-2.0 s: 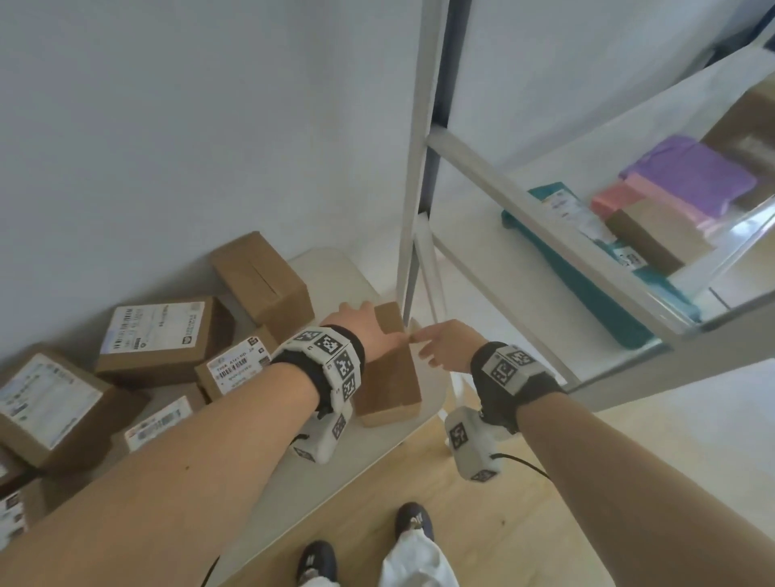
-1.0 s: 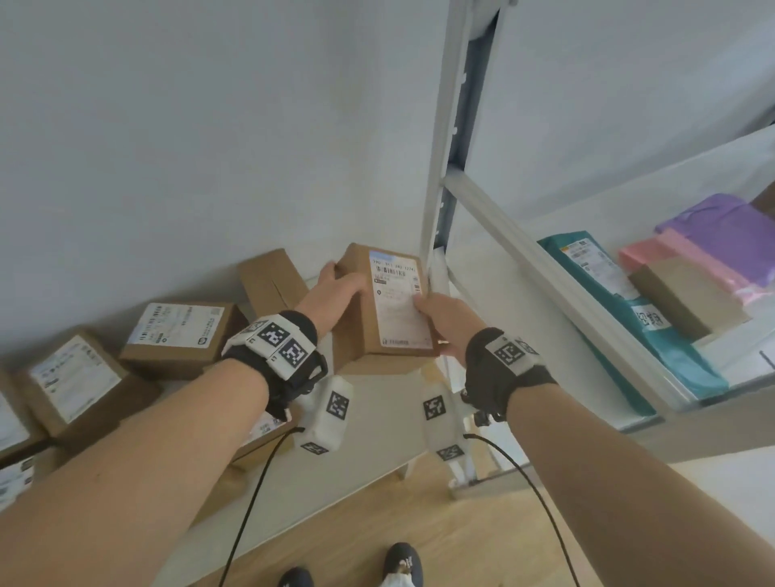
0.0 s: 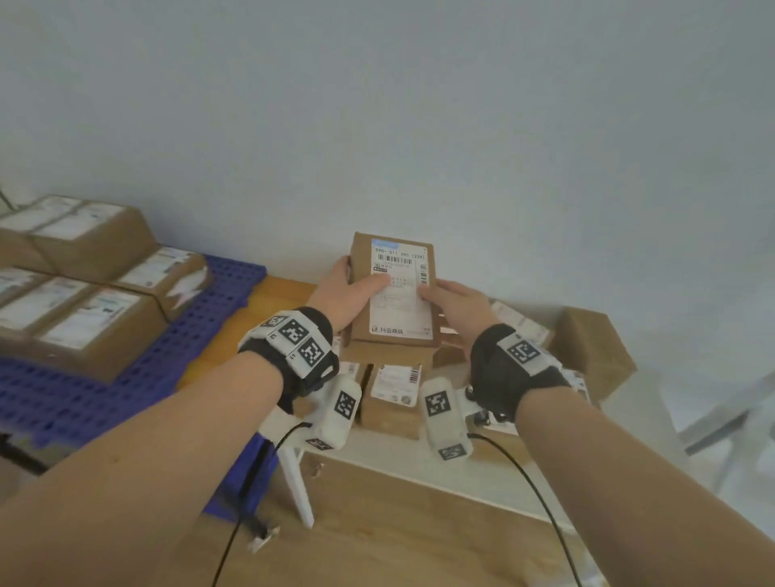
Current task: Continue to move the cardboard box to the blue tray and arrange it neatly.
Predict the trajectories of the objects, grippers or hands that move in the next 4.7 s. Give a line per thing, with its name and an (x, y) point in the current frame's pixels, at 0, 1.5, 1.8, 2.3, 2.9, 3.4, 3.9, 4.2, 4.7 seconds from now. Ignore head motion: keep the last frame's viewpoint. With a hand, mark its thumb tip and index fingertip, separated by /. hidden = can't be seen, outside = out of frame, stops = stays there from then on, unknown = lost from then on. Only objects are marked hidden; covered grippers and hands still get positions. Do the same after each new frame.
cardboard box with blue-marked label: (395, 290) (173, 217) (164, 219) (172, 245) (177, 254) (183, 269) stops
left hand: (390, 276)/(373, 264) (121, 183)/(131, 192) (107, 192)/(120, 192) (110, 223)/(122, 220) (74, 207)/(67, 187) (69, 218)/(53, 199) (67, 221)/(53, 200) (63, 210)/(53, 187) (133, 202)/(157, 183)
right hand: (421, 287)/(418, 280) (159, 201)/(176, 197) (147, 202)/(147, 196) (145, 232)/(171, 224) (145, 239)/(169, 225) (109, 238)/(161, 222) (111, 241)/(162, 224) (114, 236)/(161, 220) (170, 223)/(199, 215)

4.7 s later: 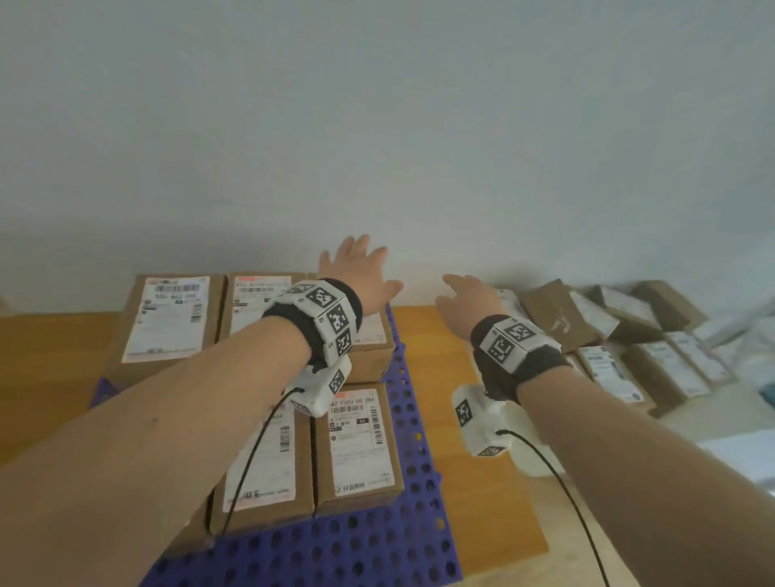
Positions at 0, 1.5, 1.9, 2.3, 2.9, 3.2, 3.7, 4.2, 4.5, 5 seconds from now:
cardboard box with red-marked label: (561, 315) (561, 315) (561, 315) (559, 317) (560, 304) (562, 281) (560, 280) (581, 306) (617, 334) (625, 459)
left hand: (399, 279)/(384, 243) (638, 346)/(617, 313) (585, 316)/(572, 281) (564, 288)/(528, 275) (568, 277)/(526, 269) (562, 258)/(525, 253) (561, 263)/(535, 261) (587, 289)/(566, 288) (622, 316)/(597, 313) (627, 434)/(587, 414)
right hand: (439, 294)/(442, 274) (680, 356)/(661, 348) (627, 323)/(609, 314) (586, 306)/(575, 310) (577, 286)/(571, 297) (579, 268)/(580, 284) (581, 274)/(566, 270) (602, 312)/(593, 302) (638, 341)/(623, 326) (649, 455)/(619, 424)

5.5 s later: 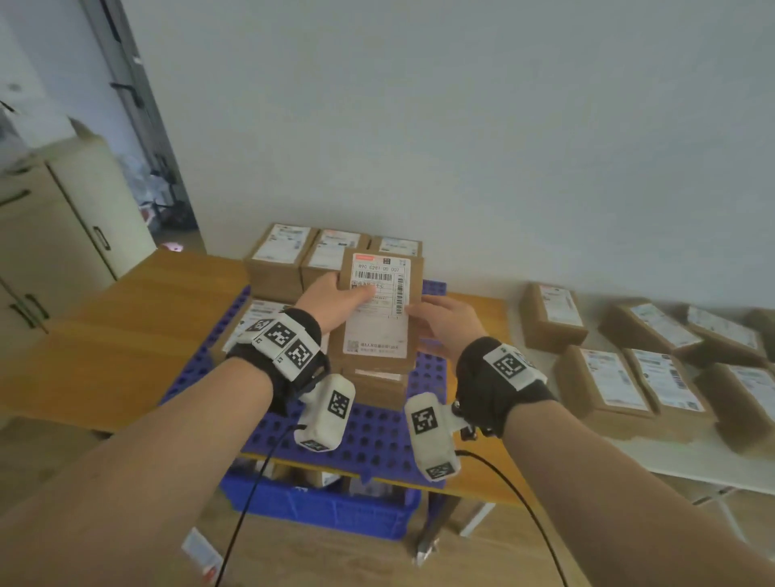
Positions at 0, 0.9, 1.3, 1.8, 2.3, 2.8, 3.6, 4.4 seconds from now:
cardboard box with red-marked label: (379, 310) (242, 297) (247, 298) (249, 300) (250, 299) (255, 302) stops
left hand: (377, 286)/(352, 282) (238, 278)/(237, 283) (237, 283)/(240, 285) (238, 287)/(242, 283) (238, 288)/(242, 286) (278, 233)/(282, 214) (514, 316)/(519, 279) (623, 343)/(619, 320)
right hand: (407, 308)/(411, 300) (271, 308)/(275, 297) (274, 312)/(284, 296) (277, 312)/(291, 294) (278, 309)/(288, 292) (343, 262)/(347, 246) (556, 325)/(559, 316) (687, 358)/(671, 349)

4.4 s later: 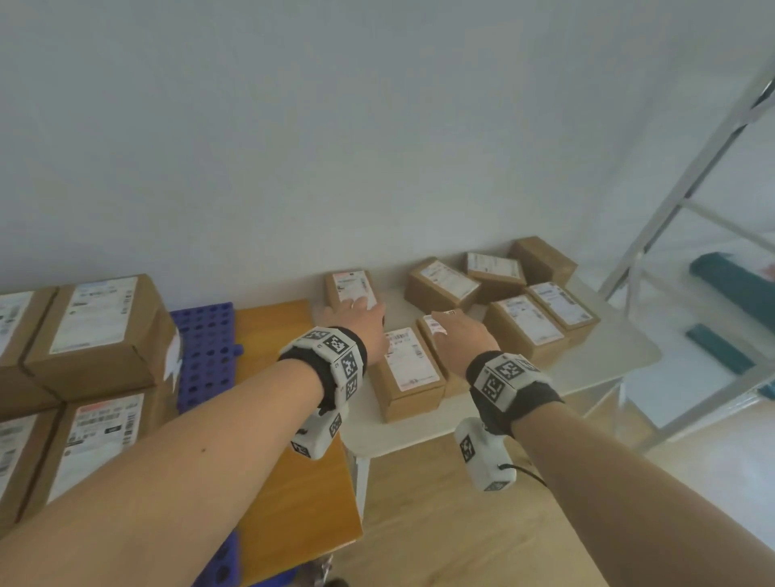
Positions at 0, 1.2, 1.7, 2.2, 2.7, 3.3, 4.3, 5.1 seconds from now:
cardboard box with black barcode label: (441, 341) (453, 346) (457, 343) (448, 307) (342, 327) (69, 431) outside outside
left hand: (384, 335)/(381, 306) (442, 336)/(427, 315) (450, 330)/(422, 329) (445, 294)/(427, 299) (342, 310)/(310, 321) (7, 433)/outside outside outside
right hand: (438, 332)/(430, 323) (478, 338)/(473, 328) (479, 330)/(473, 338) (468, 297)/(463, 295) (369, 311)/(366, 300) (87, 412)/(110, 380) outside outside

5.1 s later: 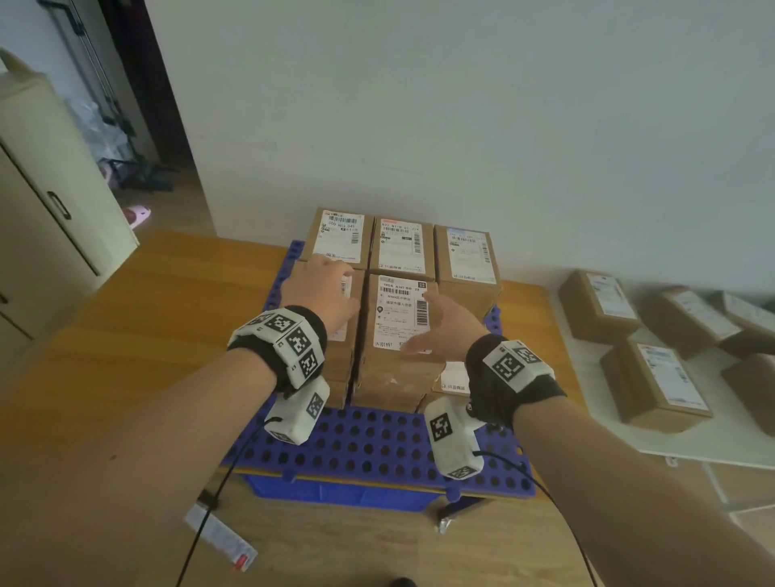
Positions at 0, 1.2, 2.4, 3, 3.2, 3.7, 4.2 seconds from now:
left hand: (361, 297)/(352, 268) (358, 303)/(328, 259) (713, 372)/(701, 333) (698, 361)/(680, 334) (670, 338)/(650, 313) (623, 315)/(596, 306) (648, 341)/(605, 346)
right hand: (404, 347)/(425, 295) (398, 331)/(421, 284) outside/(772, 362) (770, 376)/(751, 354) (739, 351)/(723, 335) (669, 327)/(660, 314) (658, 354)/(656, 357)

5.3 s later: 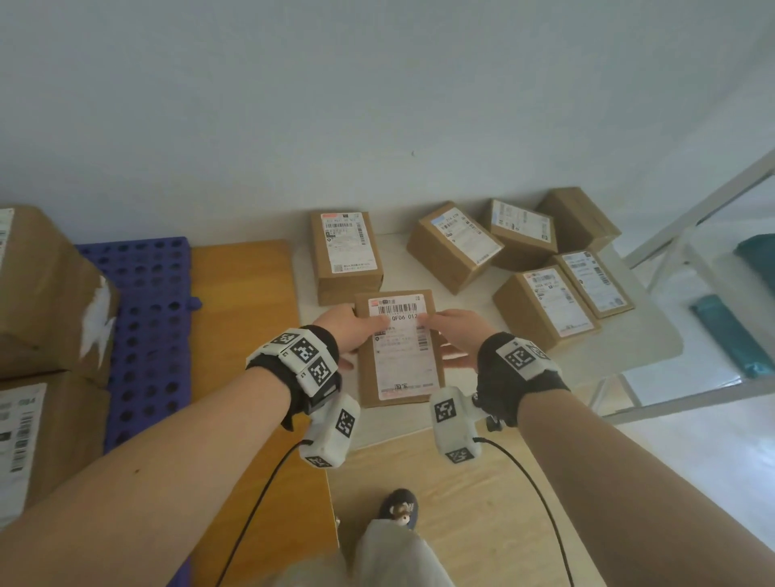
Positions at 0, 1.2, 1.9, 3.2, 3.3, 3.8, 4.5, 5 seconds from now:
cardboard box with white shipping label: (401, 347) hidden outside hidden hidden hidden hidden hidden
left hand: (388, 318)/(381, 320) outside outside outside outside outside outside outside
right hand: (418, 319)/(417, 329) outside/(87, 542) outside outside outside outside outside outside/(48, 325)

